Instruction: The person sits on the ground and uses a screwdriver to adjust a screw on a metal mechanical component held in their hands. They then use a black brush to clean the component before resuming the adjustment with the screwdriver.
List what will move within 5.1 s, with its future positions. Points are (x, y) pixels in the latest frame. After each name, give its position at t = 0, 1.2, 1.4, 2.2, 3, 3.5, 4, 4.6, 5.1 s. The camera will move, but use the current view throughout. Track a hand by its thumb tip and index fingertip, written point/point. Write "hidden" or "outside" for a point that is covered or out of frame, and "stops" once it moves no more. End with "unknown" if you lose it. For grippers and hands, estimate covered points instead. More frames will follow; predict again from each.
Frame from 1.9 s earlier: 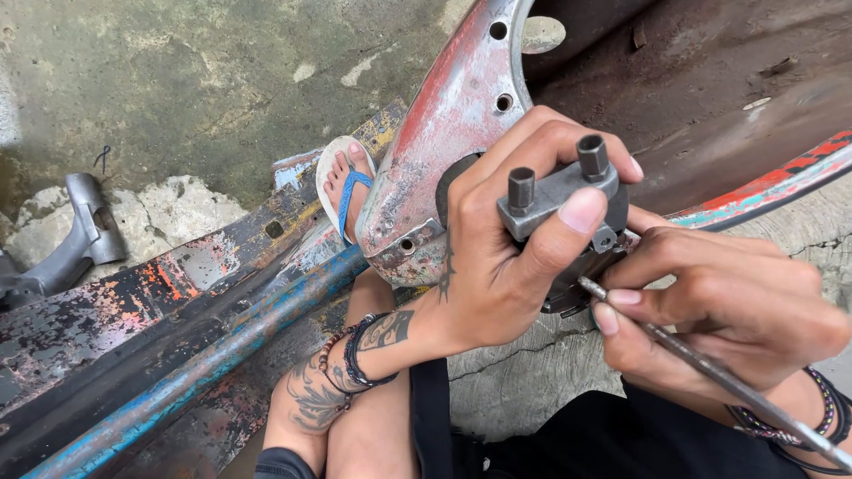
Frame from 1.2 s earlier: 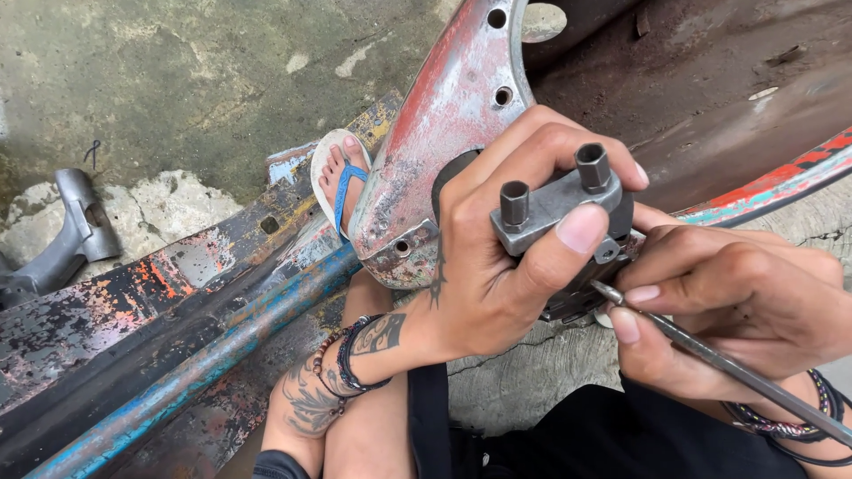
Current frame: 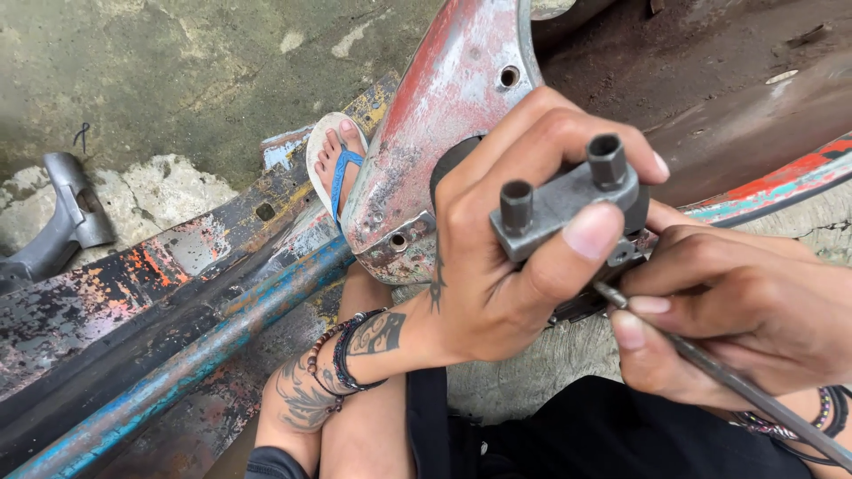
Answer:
long metal screwdriver: (732, 382) (751, 373) (747, 387) (748, 368) (753, 381) (749, 375) (759, 380) (760, 379) (758, 372)
left hand: (601, 204)/(646, 174) (610, 212)/(656, 175) (615, 205)/(654, 178) (611, 215)/(649, 175) (614, 219)/(655, 181) (613, 224)/(650, 179) (615, 225)/(652, 179) (616, 223)/(656, 178) (618, 213)/(655, 173)
right hand: (626, 329)/(630, 315) (641, 309)/(684, 306) (618, 323)/(683, 328) (639, 311)/(702, 312) (629, 318)/(695, 321) (630, 312)/(707, 321) (631, 311)/(696, 316) (625, 306)/(699, 316) (637, 303)/(695, 314)

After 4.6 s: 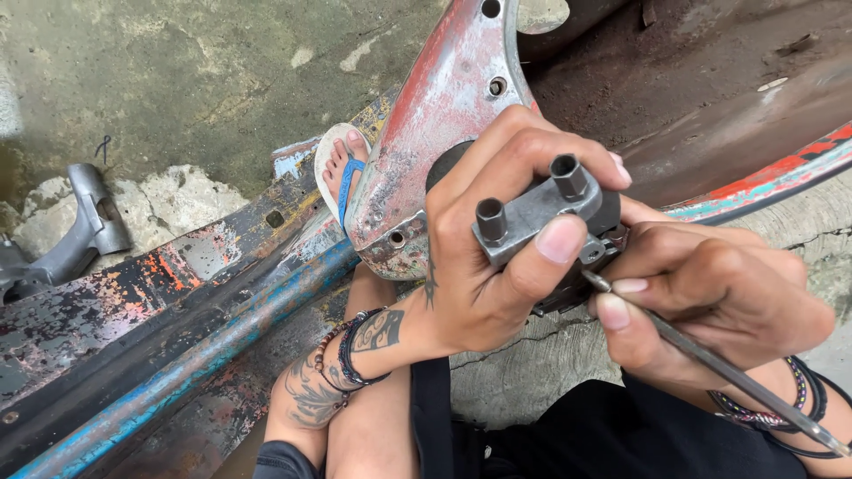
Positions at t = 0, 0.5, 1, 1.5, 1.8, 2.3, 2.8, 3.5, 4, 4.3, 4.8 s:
left hand: (565, 217)/(612, 181) (567, 208)/(611, 176) (562, 206)/(607, 174) (569, 199)/(610, 169) (571, 204)/(612, 172) (565, 207)/(609, 176) (573, 220)/(617, 182) (569, 211)/(618, 176) (570, 207)/(615, 180) (563, 211)/(615, 181) (565, 214)/(613, 178)
right hand: (599, 300)/(667, 309) (609, 296)/(663, 307) (613, 293)/(687, 301) (615, 290)/(677, 294) (616, 292)/(682, 302) (611, 293)/(676, 299) (616, 307)/(680, 308) (622, 300)/(690, 306) (610, 302)/(658, 302) (605, 306)/(657, 305) (604, 306)/(671, 310)

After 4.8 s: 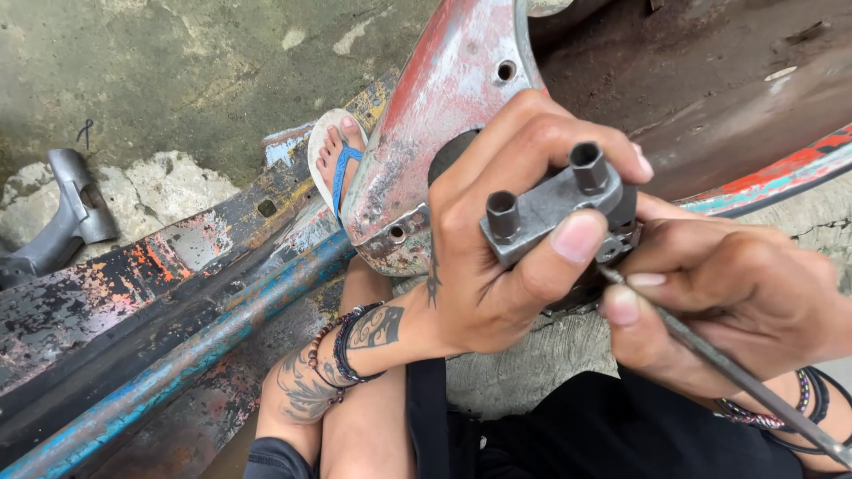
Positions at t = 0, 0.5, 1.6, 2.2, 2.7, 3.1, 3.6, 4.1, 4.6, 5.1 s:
gray metal mechanical component: (566, 220) (565, 226) (562, 234) (542, 354) outside outside outside outside outside outside
long metal screwdriver: (729, 369) (749, 374) (756, 367) outside outside outside (578, 217) (505, 154) (459, 229) (459, 229)
left hand: (586, 212)/(631, 173) (578, 207)/(620, 173) (566, 219)/(611, 182) (481, 248)/(566, 227) outside outside outside outside outside outside
right hand: (613, 305)/(681, 310) (594, 298)/(669, 315) (624, 317)/(650, 301) outside/(659, 469) outside (511, 438)/(535, 402) (533, 155)/(546, 146) (537, 105)/(481, 103) (451, 339)/(484, 319) (427, 205)/(422, 189)

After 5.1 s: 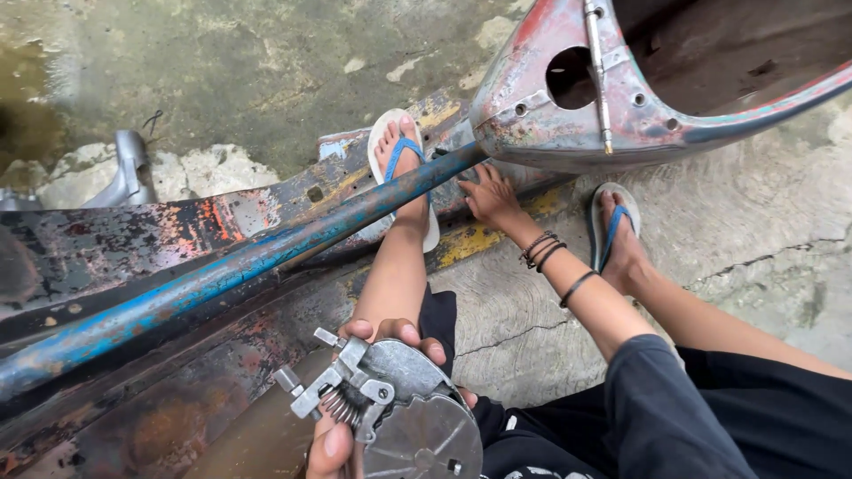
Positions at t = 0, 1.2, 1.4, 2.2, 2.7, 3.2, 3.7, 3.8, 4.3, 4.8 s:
gray metal mechanical component: (399, 415) (671, 423) (647, 399) (631, 374) (634, 382) (669, 344) (633, 342) (636, 344) (619, 341) (619, 347)
black cleaning brush: (459, 170) outside outside (731, 342) (738, 357) (796, 330) (802, 292) (763, 304) (768, 298) (804, 285)
left hand: (336, 424)/(359, 332) (667, 392)/(668, 361) (641, 366)/(642, 344) (641, 365)/(631, 343) (649, 373)/(638, 354) (686, 326)/(685, 315) (645, 327)/(640, 312) (651, 338)/(643, 318) (630, 335)/(624, 316) (626, 336)/(620, 320)
right hand: (467, 199)/(462, 187) (772, 474)/(790, 373) (702, 472)/(745, 386) (656, 465)/(702, 377) (658, 473)/(701, 386) (681, 429)/(746, 367) (639, 407)/(695, 359) (645, 375)/(715, 342) (622, 420)/(683, 373) (639, 388)/(706, 356)

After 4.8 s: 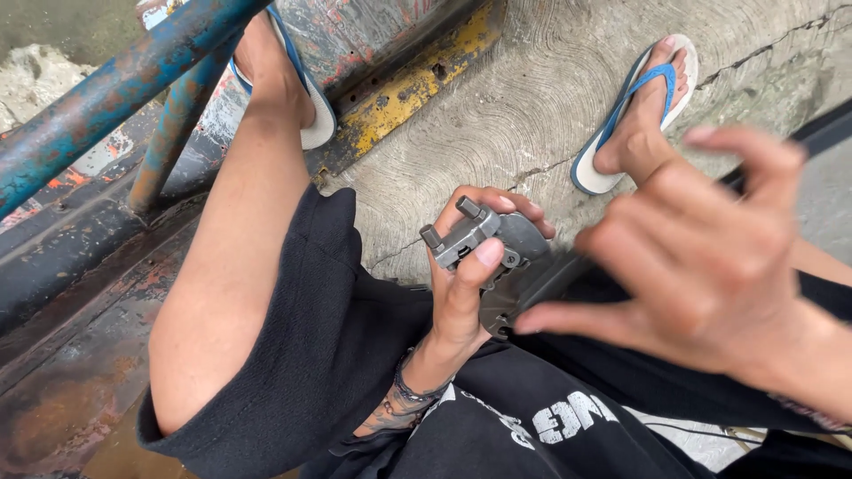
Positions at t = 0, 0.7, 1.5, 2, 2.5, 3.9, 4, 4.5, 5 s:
gray metal mechanical component: (497, 259) (478, 271) (505, 272) (507, 275) (514, 277) (511, 265) (514, 262) (515, 274) (497, 274)
black cleaning brush: (729, 182) (688, 224) (733, 187) (728, 185) (725, 199) (699, 214) (691, 195) (730, 164) (668, 216)
left hand: (498, 247)/(505, 215) (470, 258)/(476, 228) (498, 255)/(506, 228) (502, 258)/(512, 231) (514, 268)/(522, 239) (517, 283)/(510, 228) (504, 279)/(500, 226) (481, 265)/(501, 229) (470, 286)/(480, 240)
right hand: (513, 320)/(616, 252) (481, 340)/(587, 286) (537, 316)/(638, 270) (535, 305)/(636, 263) (539, 327)/(632, 276) (513, 339)/(610, 281) (520, 320)/(606, 258) (567, 306)/(635, 226) (527, 361)/(580, 290)

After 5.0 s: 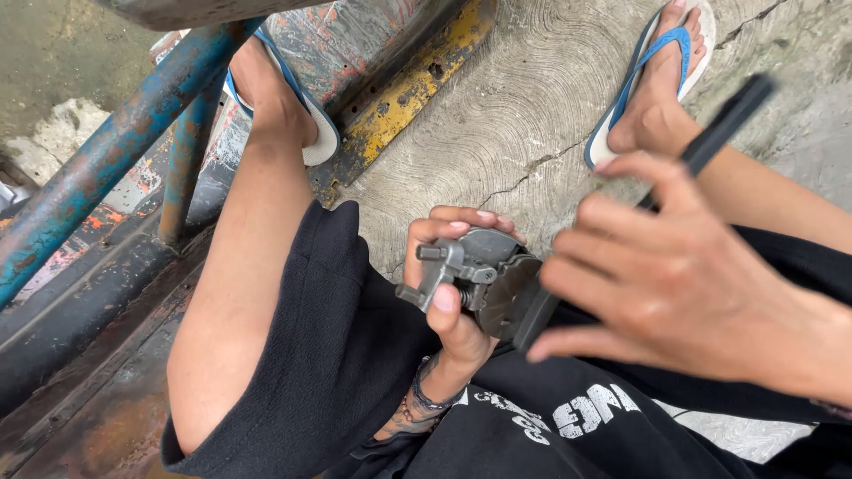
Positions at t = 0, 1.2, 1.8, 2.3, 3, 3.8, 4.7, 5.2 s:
gray metal mechanical component: (477, 277) (482, 283) (481, 284) (482, 293) (480, 276) (480, 273) (489, 296) (487, 278)
black cleaning brush: (652, 200) (721, 141) (646, 205) (683, 178) (642, 210) (636, 192) (793, 127) (581, 139)
left hand: (446, 292)/(461, 243) (462, 297)/(465, 246) (478, 296)/(476, 254) (475, 303)/(480, 259) (467, 283)/(477, 245) (471, 277)/(481, 233) (454, 278)/(481, 245) (441, 246)/(479, 216)
right hand: (519, 360)/(569, 285) (538, 293)/(616, 217) (515, 370)/(564, 284) (512, 322)/(580, 254) (502, 356)/(563, 292) (504, 360)/(544, 281) (534, 283)/(616, 206) (584, 161)/(589, 121)

